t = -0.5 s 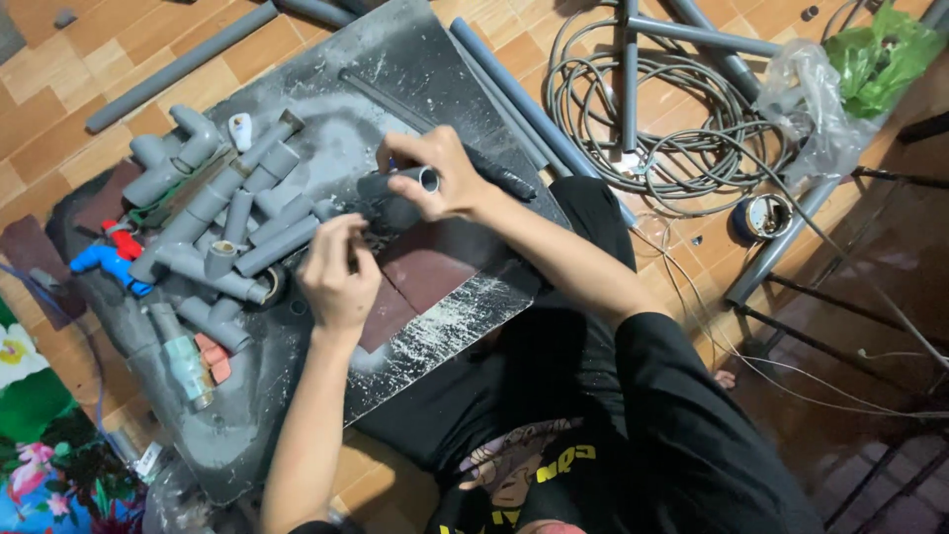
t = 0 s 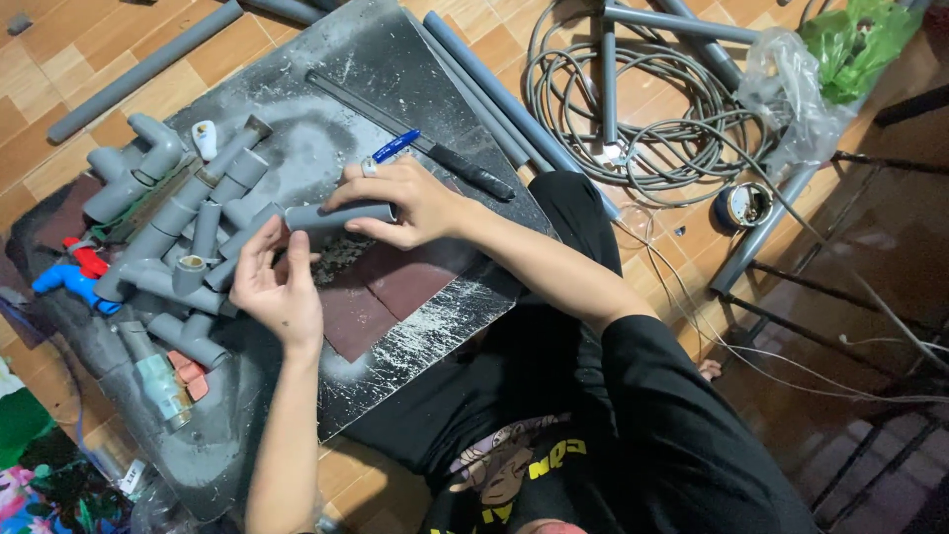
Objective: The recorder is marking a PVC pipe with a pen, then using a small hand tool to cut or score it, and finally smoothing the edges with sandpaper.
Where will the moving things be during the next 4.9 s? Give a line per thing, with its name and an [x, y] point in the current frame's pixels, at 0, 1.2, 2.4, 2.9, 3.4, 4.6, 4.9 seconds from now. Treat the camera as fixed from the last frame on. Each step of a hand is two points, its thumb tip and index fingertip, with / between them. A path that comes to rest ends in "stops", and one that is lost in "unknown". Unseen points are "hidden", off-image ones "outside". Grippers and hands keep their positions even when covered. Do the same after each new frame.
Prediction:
short gray PVC pipe: [338, 217] [320, 205] [335, 200] [344, 144] [343, 206] [371, 215] [371, 215]
left hand: [301, 234]/[280, 218] [295, 235]/[266, 220] [305, 235]/[284, 224] [212, 250]/[220, 258] [238, 431]/[254, 436] [500, 342]/[418, 330] [585, 316]/[530, 272]
right hand: [351, 227]/[335, 207] [362, 212]/[336, 201] [349, 217]/[324, 183] [361, 188]/[359, 161] [382, 211]/[367, 206] [622, 267]/[628, 272] [678, 268]/[682, 274]

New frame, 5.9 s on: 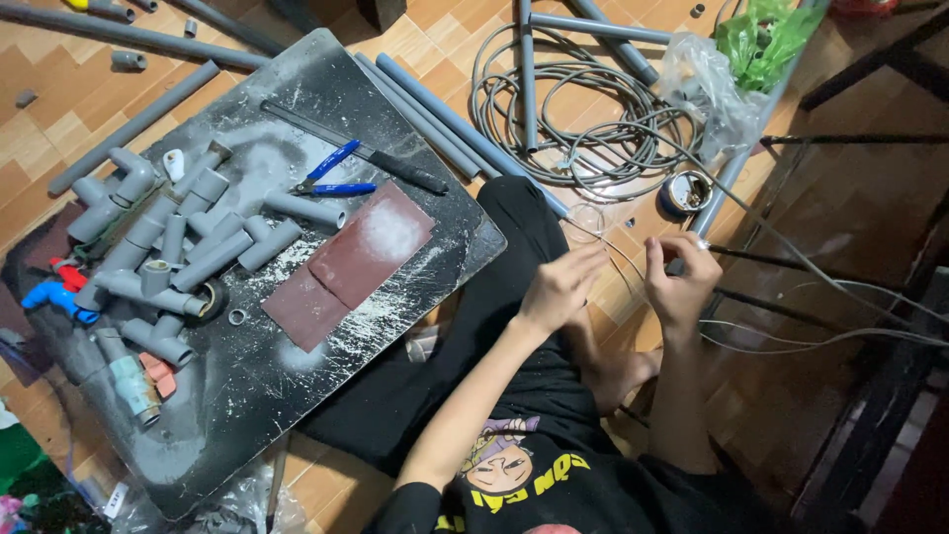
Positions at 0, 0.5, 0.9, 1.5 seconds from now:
left hand: [600, 281]/[604, 257] [571, 230]/[618, 234] [542, 327]/[554, 307] [389, 395]/[398, 382]
right hand: [651, 237]/[655, 240] [627, 254]/[659, 214] [593, 256]/[602, 218] [524, 265]/[514, 259]

